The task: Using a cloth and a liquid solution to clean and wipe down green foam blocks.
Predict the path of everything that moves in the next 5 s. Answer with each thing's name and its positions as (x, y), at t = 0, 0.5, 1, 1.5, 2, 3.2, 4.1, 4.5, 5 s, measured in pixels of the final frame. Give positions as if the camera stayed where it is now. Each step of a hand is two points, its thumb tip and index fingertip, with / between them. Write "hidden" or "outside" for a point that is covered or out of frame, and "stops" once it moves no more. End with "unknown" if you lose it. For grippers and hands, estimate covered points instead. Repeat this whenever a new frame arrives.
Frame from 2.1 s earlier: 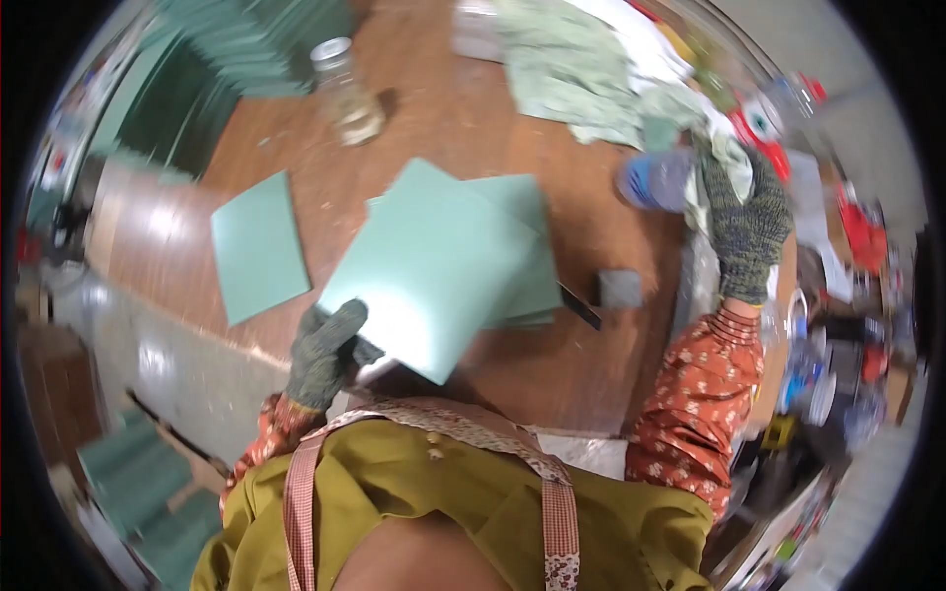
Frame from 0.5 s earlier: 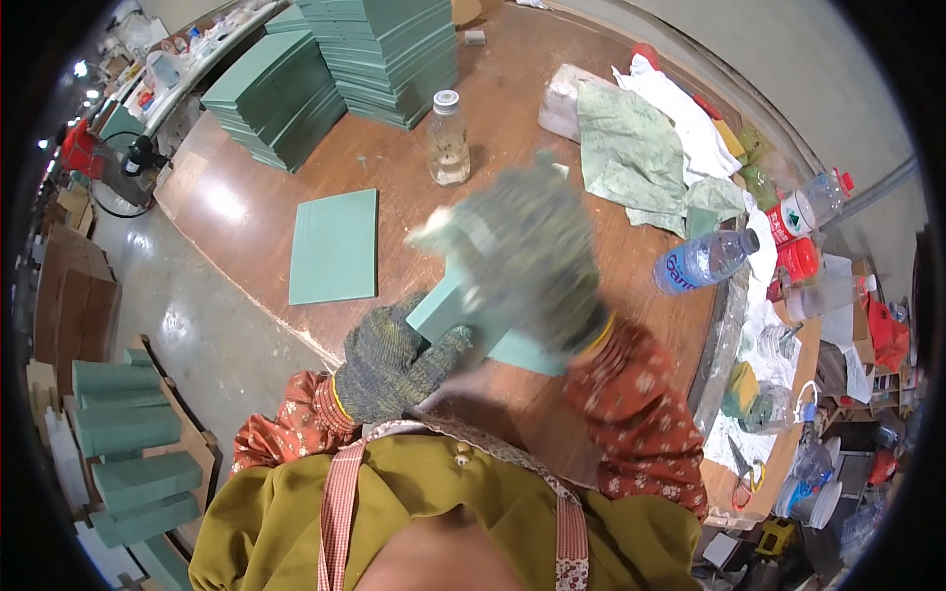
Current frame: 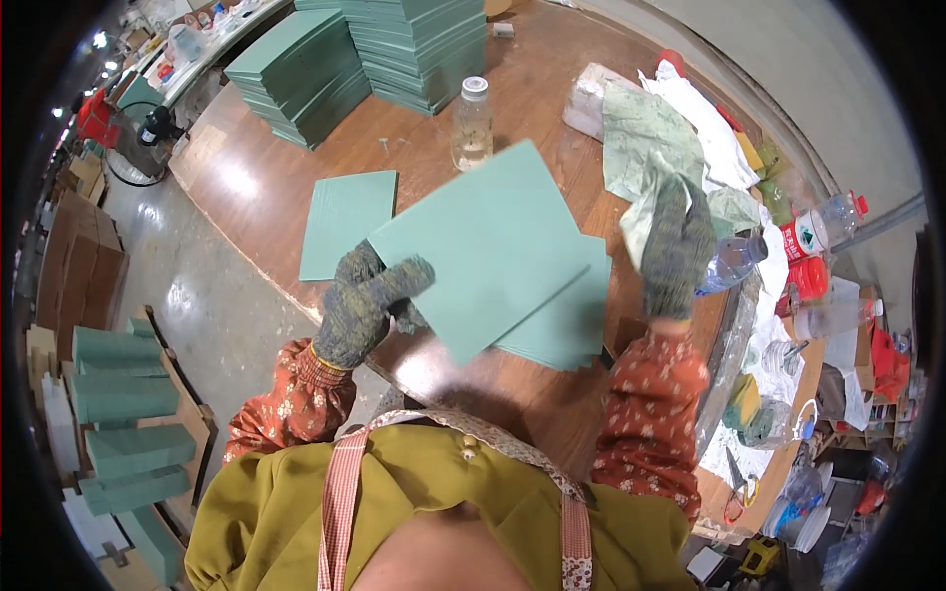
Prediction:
green foam board: (482, 251) (531, 228) (481, 200) (484, 247) (487, 278) (512, 297) (526, 293) (533, 305) (539, 325)
crumpled pale green wiping cloth: (645, 219) (672, 249) (573, 200) (411, 265) (649, 243) (683, 298) (686, 348) stops
black utility blade: (606, 358) (606, 358) (606, 358) (606, 358) (606, 358) (606, 358) (548, 459) (622, 450) (634, 360)
left hand: (423, 270)/(429, 250) (417, 280)/(416, 250) (378, 265)/(383, 198) (405, 292)/(400, 251) (440, 311)/(444, 269) (459, 289)/(462, 276) (546, 269)/(537, 220) (496, 324)/(524, 260) (504, 396)/(545, 350)
right hand: (639, 185)/(650, 164) (639, 244)/(638, 207) (577, 240)/(556, 203) (448, 266)/(437, 227) (607, 251)/(629, 205) (672, 315)/(687, 287) (540, 482)/(545, 456) (601, 458)/(608, 434) (605, 369)/(620, 343)

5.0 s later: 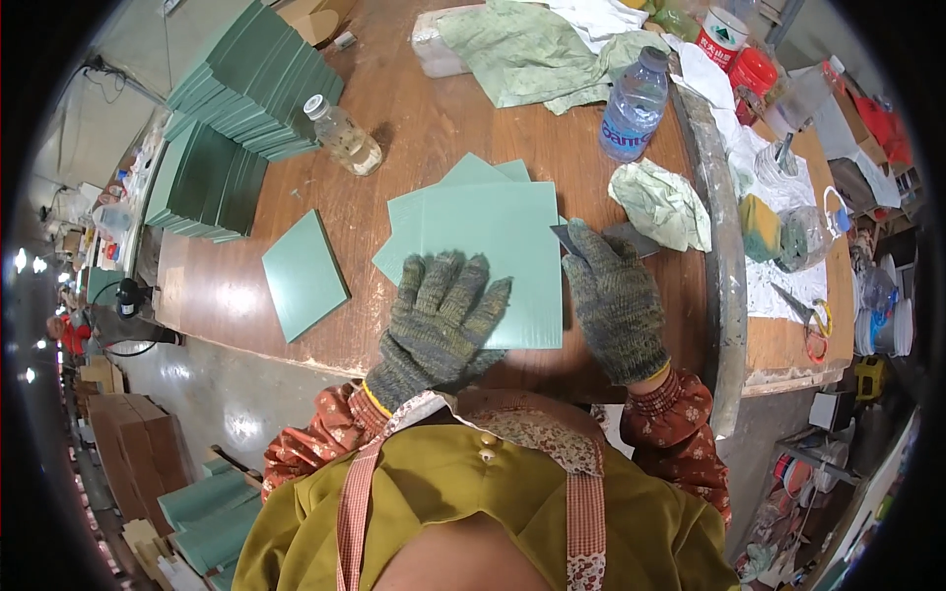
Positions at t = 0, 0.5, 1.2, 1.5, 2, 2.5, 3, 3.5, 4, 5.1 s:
crumpled pale green wiping cloth: (661, 204) (661, 204) (661, 204) (661, 204) (661, 204) (661, 204) (661, 204) (661, 204) (661, 204) (638, 193)
black utility blade: (566, 239) (559, 214) (555, 195) (561, 200) (563, 194) (569, 239) (449, 238) (451, 239) (446, 242) (603, 286)
right hand: (574, 268)/(574, 235) (564, 245)/(575, 202) (561, 239)/(568, 186) (571, 245)/(574, 194) (582, 237)/(583, 192) (587, 283)/(584, 242) (481, 269)/(465, 235) (479, 277)/(467, 238) (464, 262)/(458, 236) (626, 212)/(633, 178)

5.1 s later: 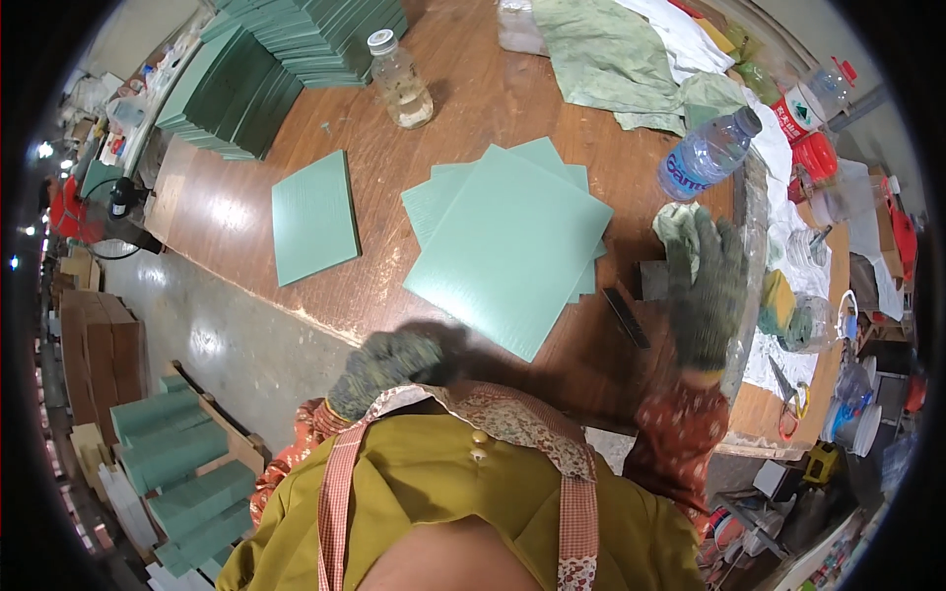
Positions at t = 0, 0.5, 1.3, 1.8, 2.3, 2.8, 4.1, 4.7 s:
crumpled pale green wiping cloth: (683, 239) (707, 210) (490, 156) (498, 148) (571, 105) (572, 113) (495, 150) (599, 132)
small clear bottle with white cap: (401, 83) (401, 83) (401, 83) (401, 83) (463, 81) (505, 72) (406, 81) (406, 81)
left hand: (424, 354)/(432, 340) (429, 317)/(438, 319) (444, 275)/(437, 301) (389, 147)/(385, 142) (470, 105)/(457, 58) (496, 92)/(506, 51) (472, 253)/(445, 216) (462, 256)/(441, 218)
right hand: (669, 256)/(686, 226) (713, 228)/(731, 198) (492, 159)/(498, 136) (500, 154)/(511, 133) (569, 101)/(577, 83) (575, 119)/(583, 92) (496, 165)/(485, 145) (591, 148)/(582, 114)

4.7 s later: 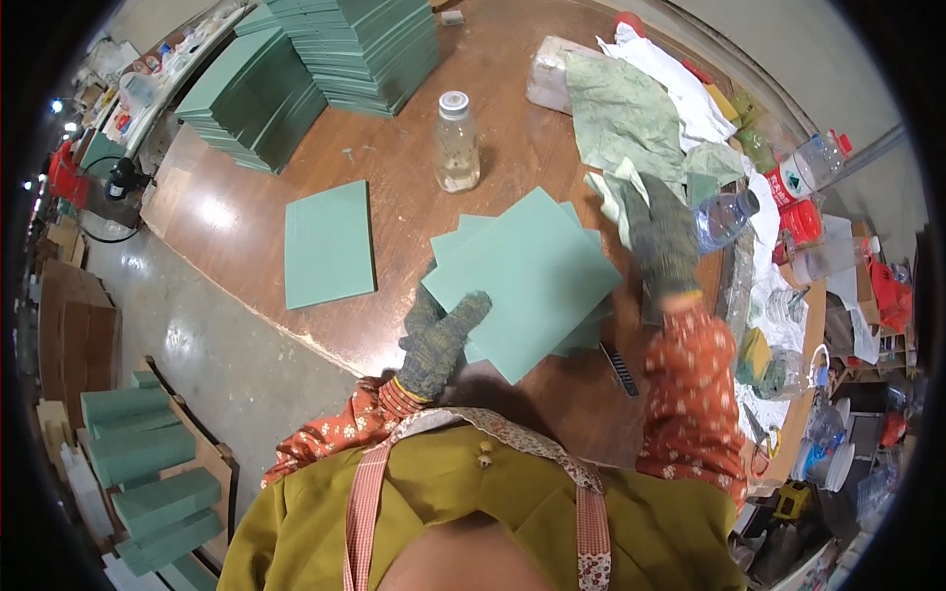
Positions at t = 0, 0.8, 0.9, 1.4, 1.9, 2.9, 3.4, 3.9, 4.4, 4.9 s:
green foam board: (522, 282) (516, 277) (517, 273) (522, 222) (520, 224) (500, 269) (494, 235) (526, 247) (451, 245) (548, 247)
crumpled pale green wiping cloth: (618, 197) (642, 261) (638, 258) (648, 263) (623, 217) (497, 163) (661, 212) (620, 218) (436, 264) (691, 177)
left hand: (482, 301)/(461, 261) (476, 303)/(445, 255) (480, 305)/(438, 249) (442, 280)/(439, 265) (402, 286)/(376, 157) (482, 280)/(477, 244) (462, 260)/(459, 207) (475, 261)/(480, 196) (467, 284)/(479, 257) (519, 280)/(505, 253)
right hand: (611, 212)/(607, 180) (644, 280)/(653, 249) (638, 280)/(652, 249) (642, 274)/(681, 238) (610, 248)/(605, 174) (524, 186)/(514, 126) (654, 230)/(658, 194) (598, 209)/(604, 183) (477, 266)/(466, 185) (682, 151)/(703, 116)

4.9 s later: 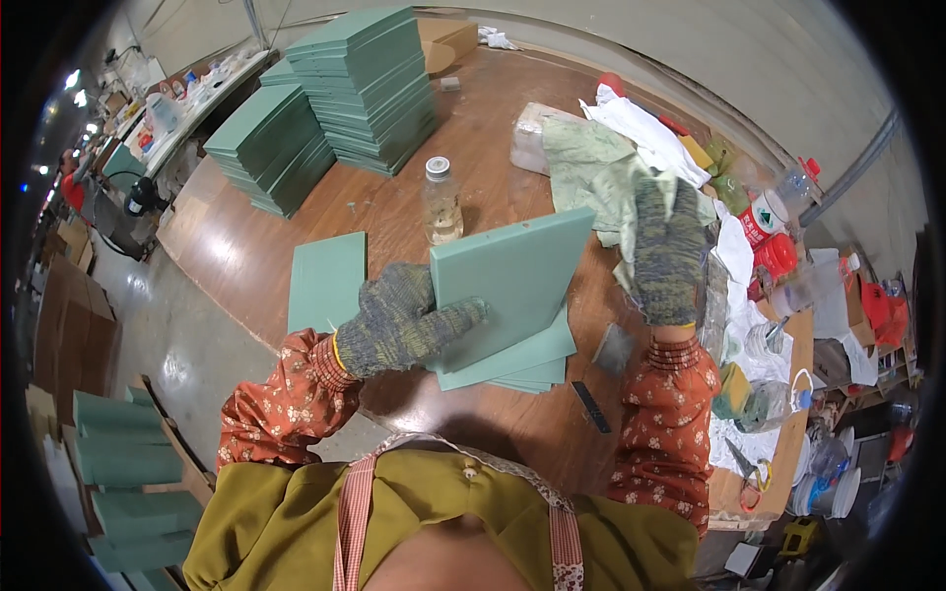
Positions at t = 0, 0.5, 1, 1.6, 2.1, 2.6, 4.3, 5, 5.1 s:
green foam board: (507, 288) (474, 323) (487, 324) (492, 326) (492, 326) (492, 326) (513, 332) stops
crumpled pale green wiping cloth: (639, 222) (619, 232) (601, 279) (603, 319) (603, 323) (604, 317) (561, 259) (651, 356) (660, 367)
small clear bottle with white cap: (442, 204) (442, 204) (442, 204) (456, 200) (534, 245) (538, 237) (457, 174) stops
left hand: (481, 316)/(473, 295) (446, 288)/(459, 276) (508, 264)/(494, 237) (455, 223)/(446, 185) (509, 248)/(540, 223) (507, 255)/(537, 218) (508, 285)/(514, 260) stops
right hand: (630, 199)/(646, 165) (611, 240)/(618, 205) (589, 289)/(600, 265) (595, 334)/(617, 306) (599, 337)/(616, 310) (599, 331)/(601, 308) (554, 273)/(546, 256) (641, 376)/(665, 339) (631, 386)/(656, 350)

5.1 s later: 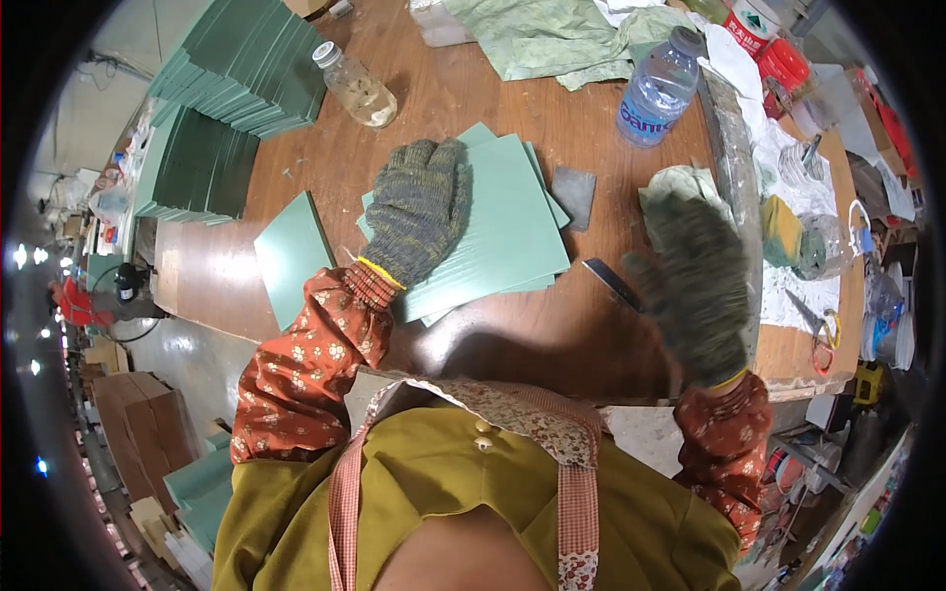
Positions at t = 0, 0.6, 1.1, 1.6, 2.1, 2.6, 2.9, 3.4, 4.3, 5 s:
crumpled pale green wiping cloth: (683, 199) (683, 199) (683, 199) (683, 199) (683, 199) (683, 199) (683, 199) (683, 199) (675, 202) (564, 161)
black utility blade: (613, 285) (591, 382) (593, 269) (546, 198) (548, 196) (547, 192) (546, 186) (545, 187) (602, 303) (602, 303)
right hand: (657, 252)/(674, 201) (602, 417)/(591, 385) (606, 299)/(596, 266) (583, 239)/(570, 189) (579, 240)/(571, 190) (576, 239)/(571, 187) (570, 232)/(568, 183) (571, 234)/(568, 183) (686, 220)/(697, 192) (580, 160)/(582, 133)

